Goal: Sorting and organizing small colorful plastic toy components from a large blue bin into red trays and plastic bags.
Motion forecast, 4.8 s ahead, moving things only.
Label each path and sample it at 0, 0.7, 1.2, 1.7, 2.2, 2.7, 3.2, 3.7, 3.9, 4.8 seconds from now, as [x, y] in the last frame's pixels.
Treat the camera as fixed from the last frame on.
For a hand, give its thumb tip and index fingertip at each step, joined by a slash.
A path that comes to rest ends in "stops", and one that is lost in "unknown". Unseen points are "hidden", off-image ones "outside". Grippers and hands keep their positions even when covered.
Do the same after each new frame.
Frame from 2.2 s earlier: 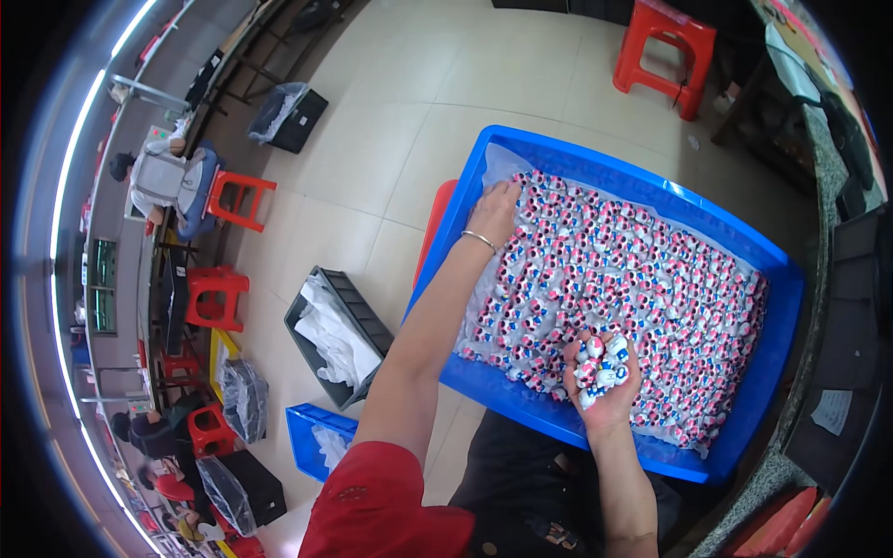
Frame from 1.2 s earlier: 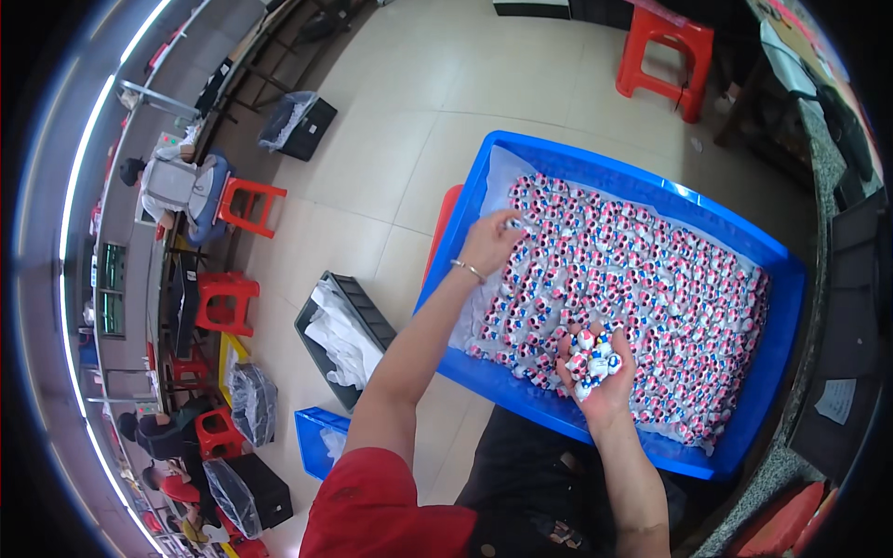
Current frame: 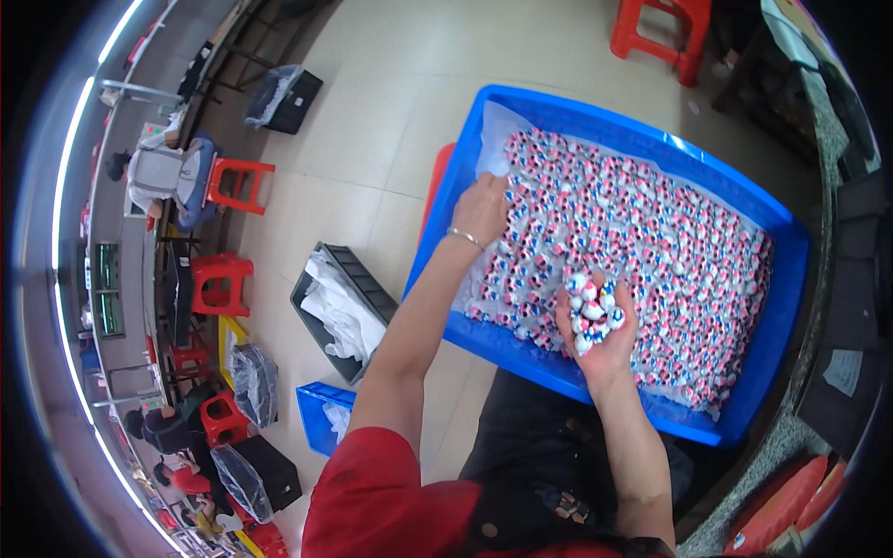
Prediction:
handful of white, pink and blue toy figures: [593, 310] [613, 343] [609, 350] [602, 337] [594, 309] [602, 319] [598, 316] [583, 335] stops
left hand: [506, 203]/[506, 187] [566, 261]/[572, 245] [522, 224]/[532, 211] [510, 194]/[518, 181] [584, 364]/[591, 343] [502, 240]/[503, 220] [530, 250]/[537, 231] [560, 312]/[578, 304] [501, 251]/[507, 233] [553, 334]/[565, 328]
right hand: [621, 282]/[598, 277] [641, 315]/[621, 309] [636, 318]/[616, 317] [633, 312]/[609, 299] [624, 292]/[596, 275] [630, 304]/[611, 288] [629, 296]/[602, 276] [611, 311]/[579, 294] stops

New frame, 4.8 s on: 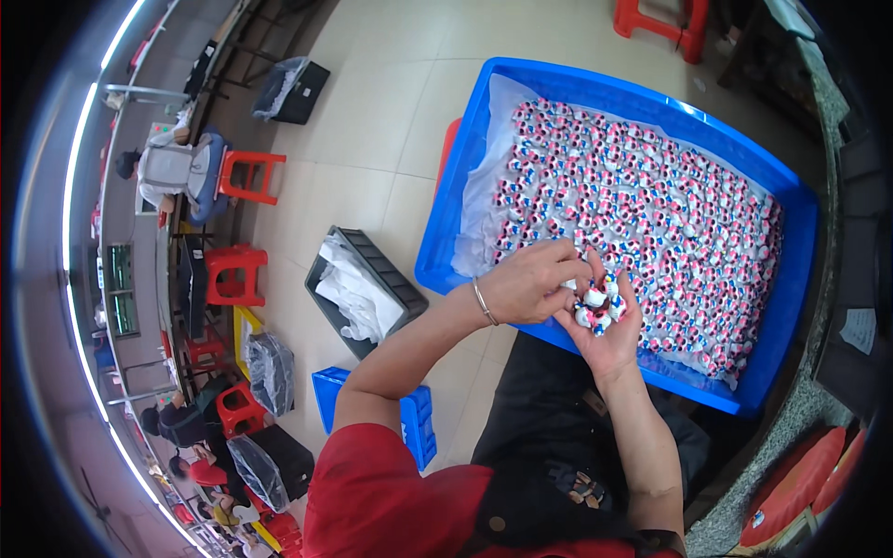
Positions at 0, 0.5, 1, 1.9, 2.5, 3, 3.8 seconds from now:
left hand: [567, 294]/[579, 287] [500, 226]/[502, 209] [505, 224]/[507, 204] [482, 238]/[489, 223] [573, 325]/[591, 312] [487, 252]/[493, 236] [587, 327]/[591, 313]
right hand: [622, 272]/[588, 254] [623, 268]/[590, 251] [622, 265]/[588, 245] [619, 272]/[587, 255] [619, 273]/[584, 253] [629, 273]/[600, 254] [623, 278]/[596, 270]

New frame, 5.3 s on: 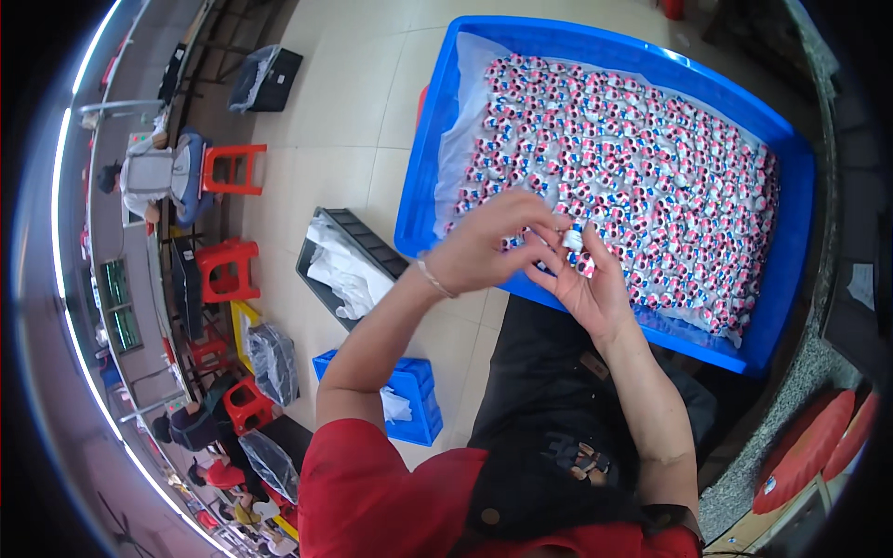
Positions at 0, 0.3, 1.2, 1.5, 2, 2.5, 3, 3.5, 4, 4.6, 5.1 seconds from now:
handful of white, pink and blue toy figures: [578, 251] [570, 277] [578, 274] [579, 241] hidden hidden hidden hidden hidden hidden hidden
left hand: [536, 246]/[541, 230] [550, 260]/[561, 246] [467, 227]/[470, 224] [477, 214]/[479, 199] [562, 226]/[572, 207] [491, 65]/[493, 61] [491, 67]/[497, 53] [862, 226]/[873, 232] unknown
right hand: [591, 226]/[559, 222] [581, 250]/[549, 246] [588, 237]/[556, 231] [596, 207]/[558, 198] [599, 206]/[554, 195] [592, 243]/[554, 240] [713, 429]/[717, 406] unknown

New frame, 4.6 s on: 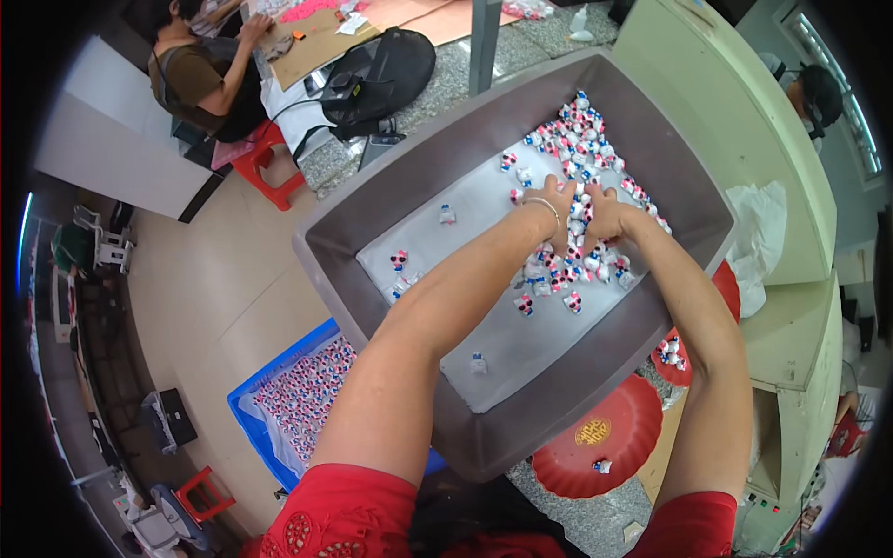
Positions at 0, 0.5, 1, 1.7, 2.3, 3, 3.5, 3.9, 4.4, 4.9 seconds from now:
handful of white, pink and blue toy figures: [579, 216] [581, 221] [653, 249] [582, 266] [237, 425] [257, 443] [284, 443] [300, 434] [328, 433] [317, 443]
small white, pink and blue toy figure: hidden hidden hidden [519, 190] [256, 413] hidden hidden hidden hidden hidden
left hand: [554, 255]/[566, 185] [569, 231]/[571, 209] [637, 275]/[669, 253] [528, 186]/[532, 161] [255, 423]/[253, 398] [271, 416]/[264, 407] [273, 406]/[271, 403] [266, 413]/[261, 412] [325, 447]/[317, 441] [273, 412]/[272, 407]
right hand: [582, 249]/[585, 187] [589, 169]/[564, 190] [658, 233]/[647, 223] [626, 238]/[596, 200] [306, 354]/[276, 339] [295, 400]/[278, 403] [319, 403]/[300, 408] [325, 396]/[305, 397] [347, 394]/[329, 394] [342, 403]/[323, 408]

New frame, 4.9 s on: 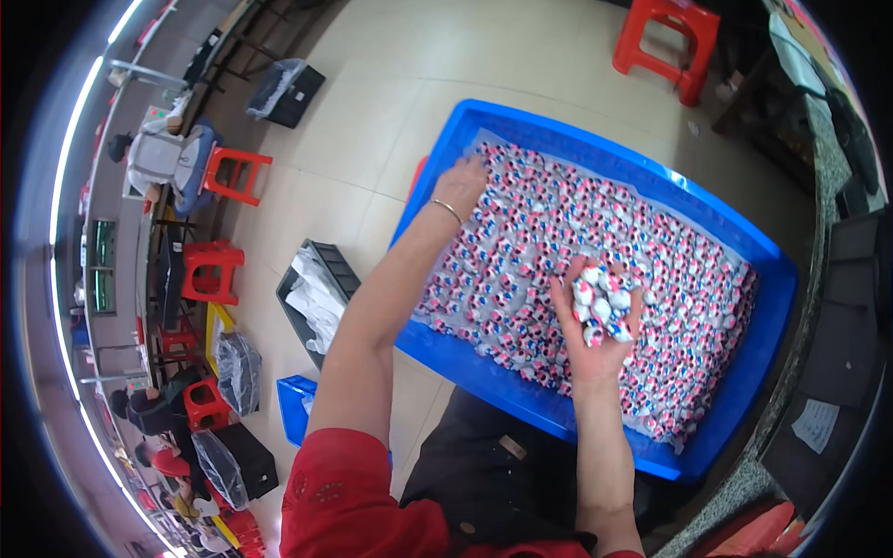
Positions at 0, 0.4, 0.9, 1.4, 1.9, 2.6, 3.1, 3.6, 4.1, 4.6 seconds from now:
handful of white, pink and blue toy figures: [601, 303] [592, 300] [589, 317] [581, 300] [570, 321] [578, 322] [566, 310] [571, 320] [572, 328] [565, 311]
left hand: [471, 183]/[476, 178] [571, 306]/[577, 288] [472, 207]/[477, 196] [507, 225]/[507, 214] [543, 300]/[550, 287] [464, 209]/[471, 199] [545, 324]/[546, 302] [541, 304]/[535, 284] [458, 224]/[474, 209] [507, 276]/[514, 264]
right hand: [639, 289]/[621, 268] [627, 281]/[605, 259] [626, 301]/[604, 281] [619, 280]/[592, 258] [602, 298]/[572, 281] [610, 297]/[585, 280] [599, 286]/[569, 265] [604, 295]/[578, 282] [606, 300]/[581, 289] [601, 287]/[573, 268]

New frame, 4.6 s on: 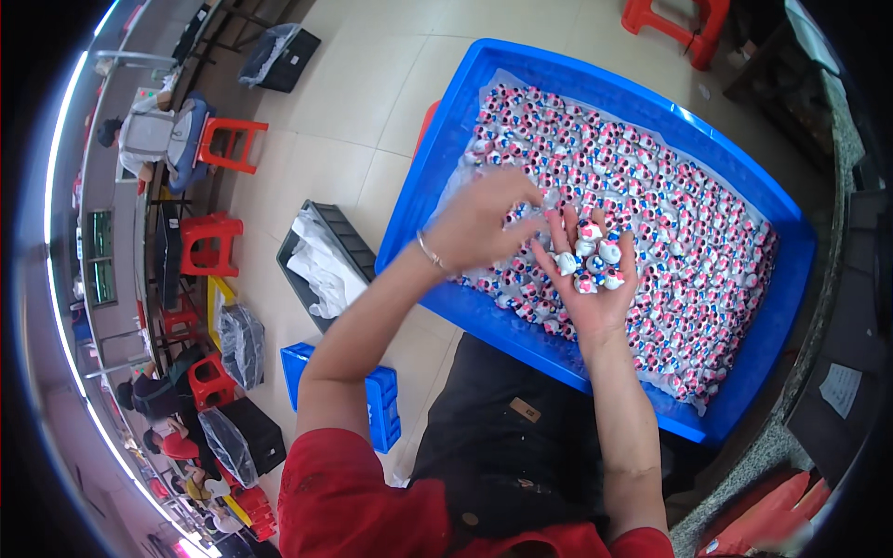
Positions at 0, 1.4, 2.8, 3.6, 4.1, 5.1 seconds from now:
handful of white, pink and blue toy figures: [592, 259] [587, 257] [581, 272] [594, 275] [588, 283] [593, 290]
small white, pink and blue toy figure: hidden hidden [563, 286] [469, 213] hidden hidden
left hand: [531, 221]/[539, 207] [575, 300]/[563, 277] [568, 302]/[566, 286] [476, 231]/[477, 209] [451, 210]/[456, 204] [484, 234]/[491, 221]
right hand: [628, 235]/[599, 213] [621, 231]/[586, 207] [621, 250]/[586, 230] [628, 253]/[604, 245] [623, 258]/[596, 249] [618, 262]/[587, 244]

